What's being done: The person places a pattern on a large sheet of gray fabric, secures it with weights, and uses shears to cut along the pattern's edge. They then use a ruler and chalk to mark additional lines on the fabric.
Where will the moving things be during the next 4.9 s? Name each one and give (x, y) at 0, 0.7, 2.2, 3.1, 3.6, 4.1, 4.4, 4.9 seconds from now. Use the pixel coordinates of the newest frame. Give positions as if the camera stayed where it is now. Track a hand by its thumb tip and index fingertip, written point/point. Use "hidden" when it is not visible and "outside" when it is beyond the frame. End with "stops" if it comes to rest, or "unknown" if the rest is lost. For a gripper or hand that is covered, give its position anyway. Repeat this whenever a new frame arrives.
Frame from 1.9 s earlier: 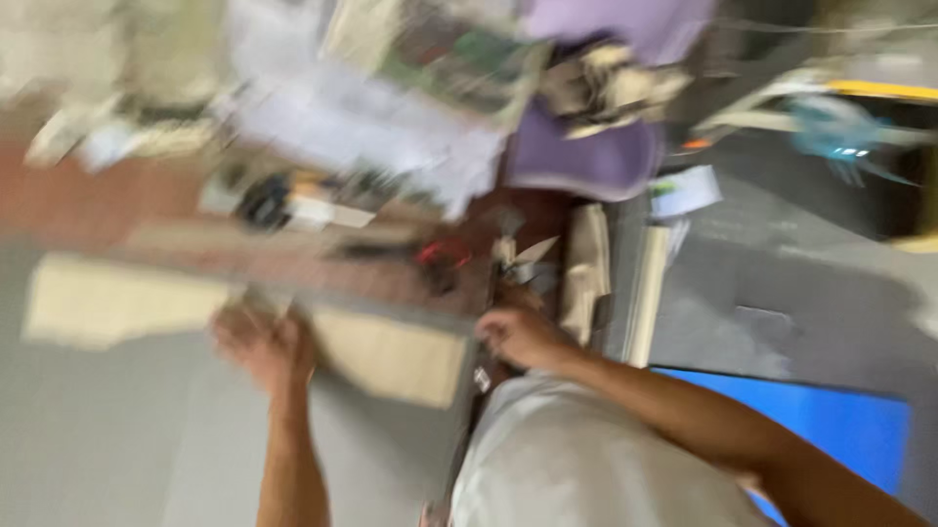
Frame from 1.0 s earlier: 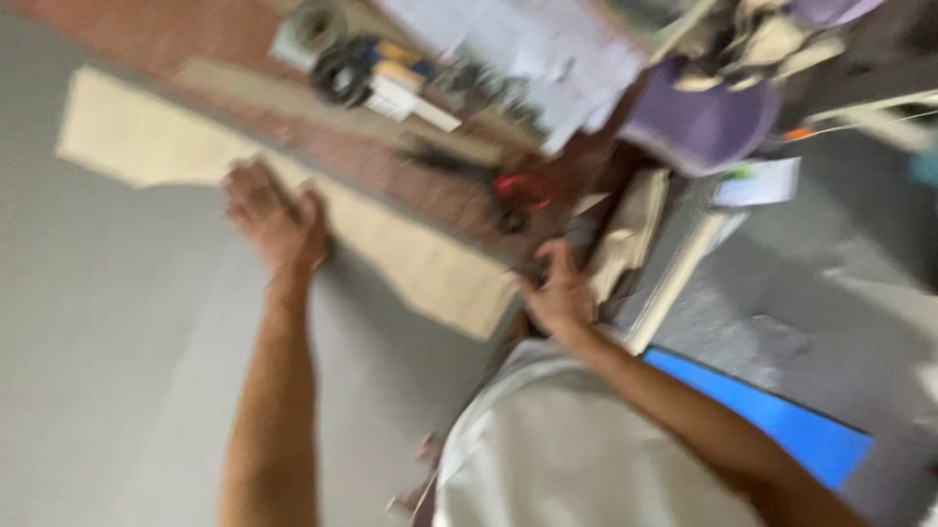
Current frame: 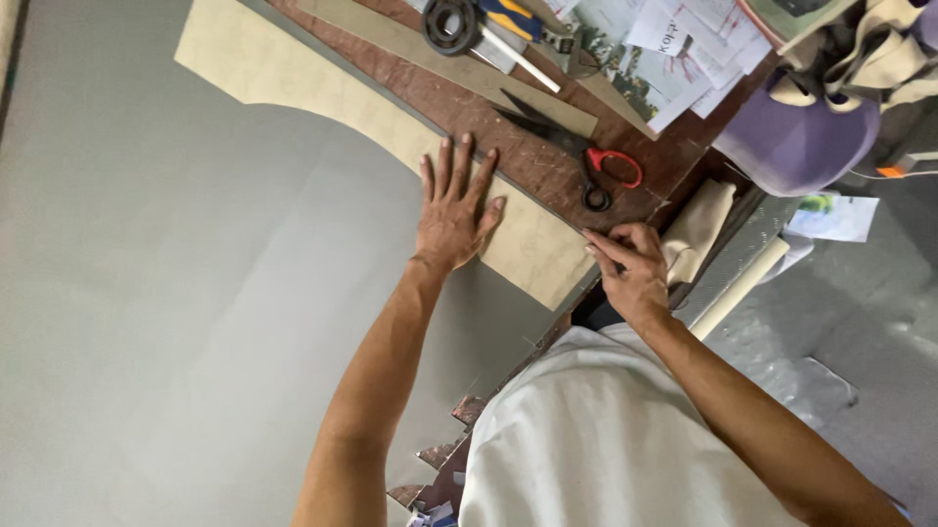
beige curved pattern template: (384, 124) (395, 134) (417, 144) (432, 157) (432, 160) (423, 156) (407, 139) (407, 138)
left hand: (504, 198)/(494, 151) (359, 106)/(298, 73) (516, 227)/(484, 165) (542, 255)/(525, 188) (543, 255)/(526, 189) (527, 234)/(504, 179) (476, 203)/(431, 159) (479, 205)/(433, 158)
right hand: (588, 251)/(586, 233) (596, 255)/(587, 237) (619, 254)/(599, 241) (608, 257)/(593, 241) (609, 253)/(595, 236) (602, 256)/(590, 241) stops

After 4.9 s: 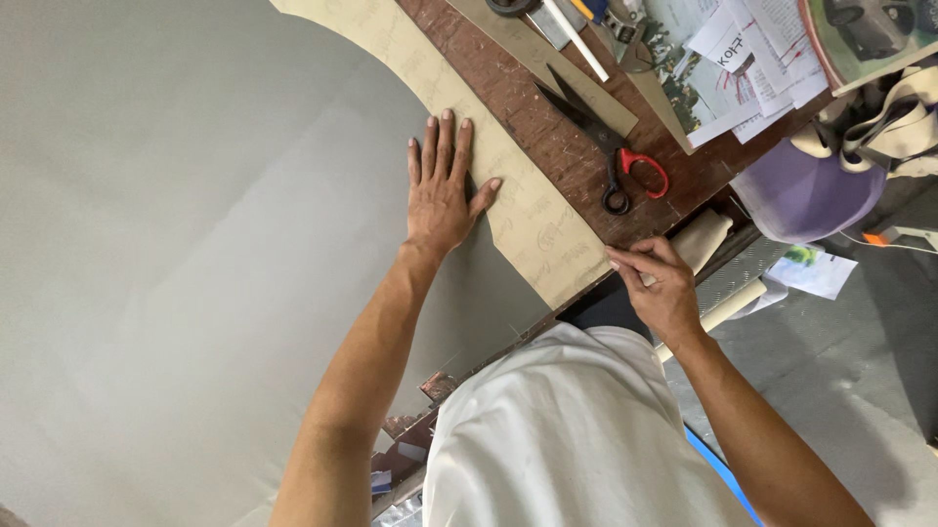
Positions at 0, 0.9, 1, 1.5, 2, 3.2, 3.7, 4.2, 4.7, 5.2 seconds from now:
beige curved pattern template: (446, 94) (458, 94) (454, 91) (413, 103) stops
dark ring bearing weight: (511, 4) (511, 4) (511, 4) (511, 4) hidden (511, 249) stops
rectangular metal plate: (551, 25) (551, 25) (551, 25) (551, 25) (551, 25) (551, 25) (551, 25) (551, 25) (551, 25) (511, 3)
left hand: (501, 181)/(465, 121) (504, 213)/(468, 114) (498, 223)/(467, 112) (502, 238)/(469, 125) (508, 249)/(473, 138) (408, 105)/(374, 72) (393, 89)/(350, 55) (398, 87)/(351, 53) (404, 84)/(361, 60) (435, 123)/(395, 94)
right hand: (614, 264)/(607, 248) (616, 261)/(611, 245) (616, 260)/(611, 242) (587, 109)/(597, 64) unknown

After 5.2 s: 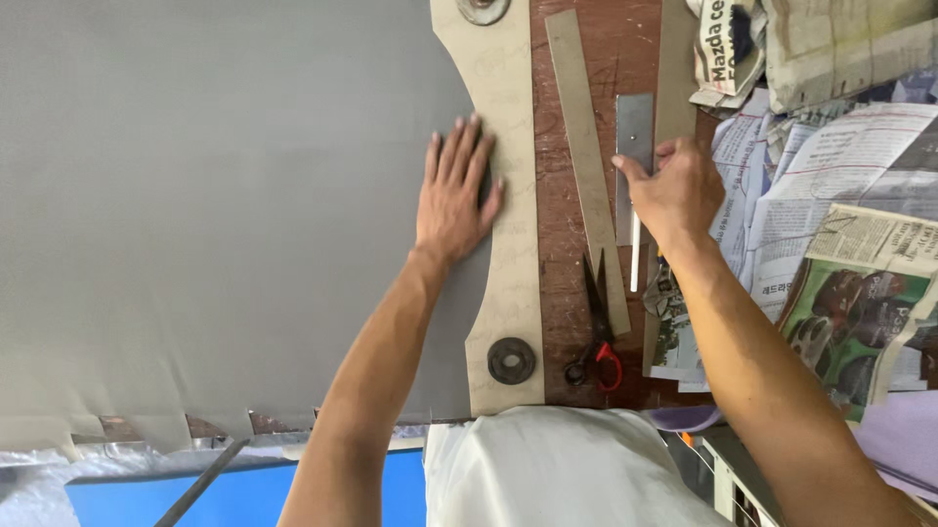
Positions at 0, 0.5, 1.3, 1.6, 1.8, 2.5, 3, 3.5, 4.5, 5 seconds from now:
rectangular metal plate: (632, 158) (632, 136) (546, 203) stops
red and black shears: (601, 331) (601, 331) (601, 331) (601, 331) (608, 329) (605, 401) (511, 463) (505, 445) (505, 445) (504, 437)
left hand: (503, 182)/(488, 132) (518, 245)/(513, 195) (513, 242)/(501, 189) (510, 241)/(497, 191) (506, 239)/(495, 190) (484, 358)/(509, 342) (479, 366)/(511, 359) (473, 357)/(518, 364) (481, 350)/(513, 348) (470, 333)/(518, 327)
right hand: (616, 166)/(660, 158) (640, 106)/(655, 101) (560, 150)/(568, 120) (615, 290)/(621, 268) (602, 333)/(619, 306) (590, 441)/(606, 390) (507, 505)/(502, 489) (486, 488)/(493, 464) (478, 471)/(490, 455) (478, 459)/(489, 443)

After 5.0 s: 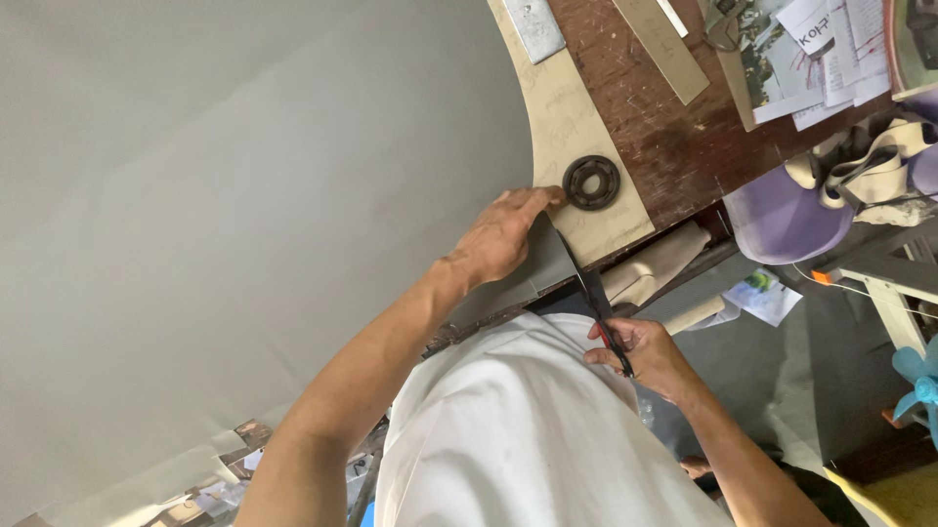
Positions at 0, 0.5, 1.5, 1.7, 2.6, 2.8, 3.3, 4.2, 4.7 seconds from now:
red and black shears: (595, 305) (593, 302) (588, 288) (587, 285) (578, 267) (590, 285) (600, 303) (547, 241) (549, 233)
left hand: (515, 229)/(560, 195) (504, 214)/(548, 166) (505, 205)/(546, 167) (504, 205)/(545, 165) (540, 193)/(563, 148) (593, 210)/(610, 143) (601, 213)/(611, 145) (597, 221)/(608, 158) (603, 217)/(608, 154)
right hand: (583, 358)/(588, 341) (581, 347)/(584, 329) (574, 335)/(583, 318) (572, 333)/(582, 316) (567, 315)/(576, 301) (569, 313)/(578, 301) (575, 316)/(585, 310) (536, 300)/(552, 273) (545, 280)/(540, 272)

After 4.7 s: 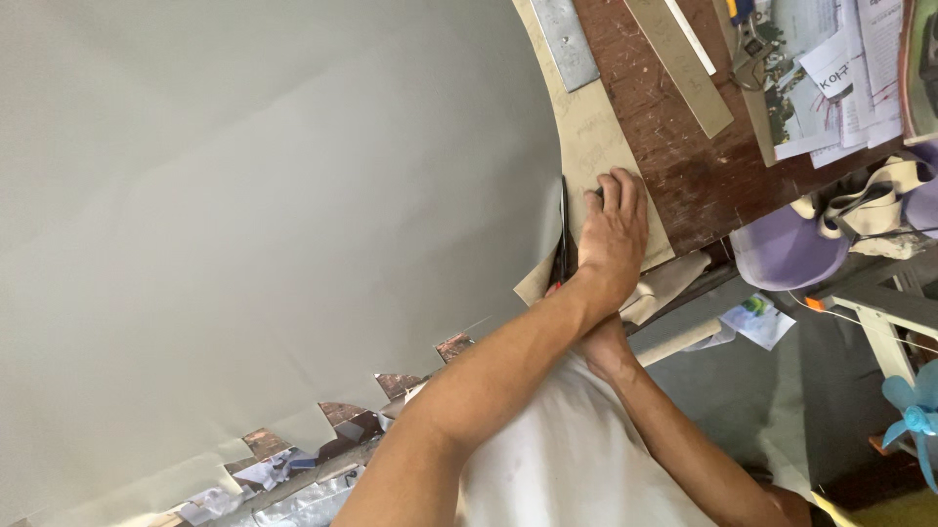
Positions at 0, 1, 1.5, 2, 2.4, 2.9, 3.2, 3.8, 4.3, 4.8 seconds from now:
red and black shears: (564, 252) (568, 237) (568, 221) (570, 198) (573, 189) (573, 182) (574, 186) (572, 179) (571, 167) (562, 145)
left hand: (619, 239)/(627, 179) (633, 217)/(612, 161) (637, 217)/(612, 179) (645, 193)/(625, 168) (645, 187)/(628, 169) (609, 62)/outside (601, 70)/(559, 16) (599, 62)/(556, 24) stops
right hand: (558, 297)/(553, 289) (555, 297)/(565, 289) (559, 281)/(572, 276) (567, 260)/(576, 253) (569, 250)/(579, 247) (582, 255)/(581, 241) (589, 261)/(586, 238) (592, 238)/(586, 227) (593, 217)/(585, 212) (577, 212)/(577, 199)

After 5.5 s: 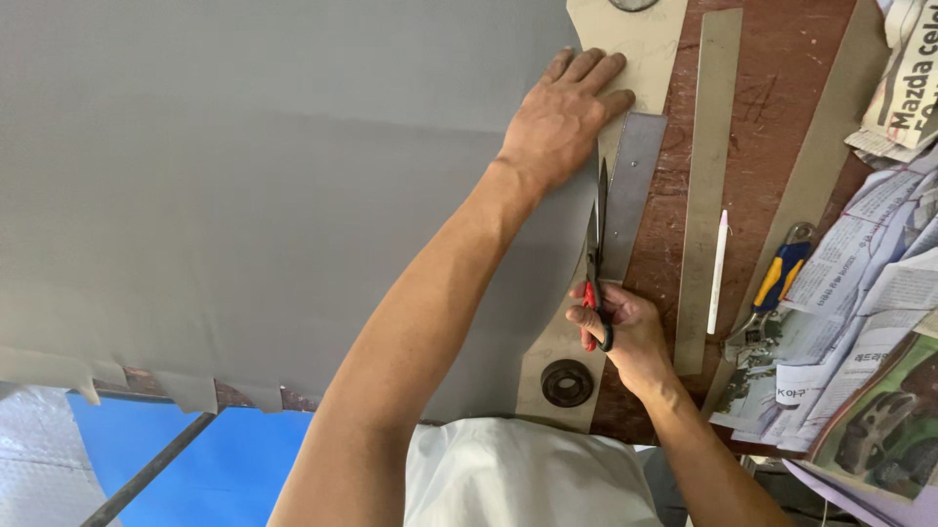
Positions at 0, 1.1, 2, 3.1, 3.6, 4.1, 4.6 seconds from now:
red and black shears: (594, 252) (605, 225) (613, 210) (627, 174) (632, 153) (628, 149) (578, 116)
left hand: (597, 113)/(626, 99) (573, 92)/(617, 87) (556, 70)/(599, 48) (543, 49)/(586, 12) (540, 45)/(586, 9) (660, 10)/outside (668, 61)/outside
right hand: (570, 312)/(571, 297) (586, 289)/(589, 276) (599, 282)/(602, 267) (622, 243)/(622, 230) (631, 225)/(631, 209) (625, 217)/(629, 207) (560, 187)/(561, 185)

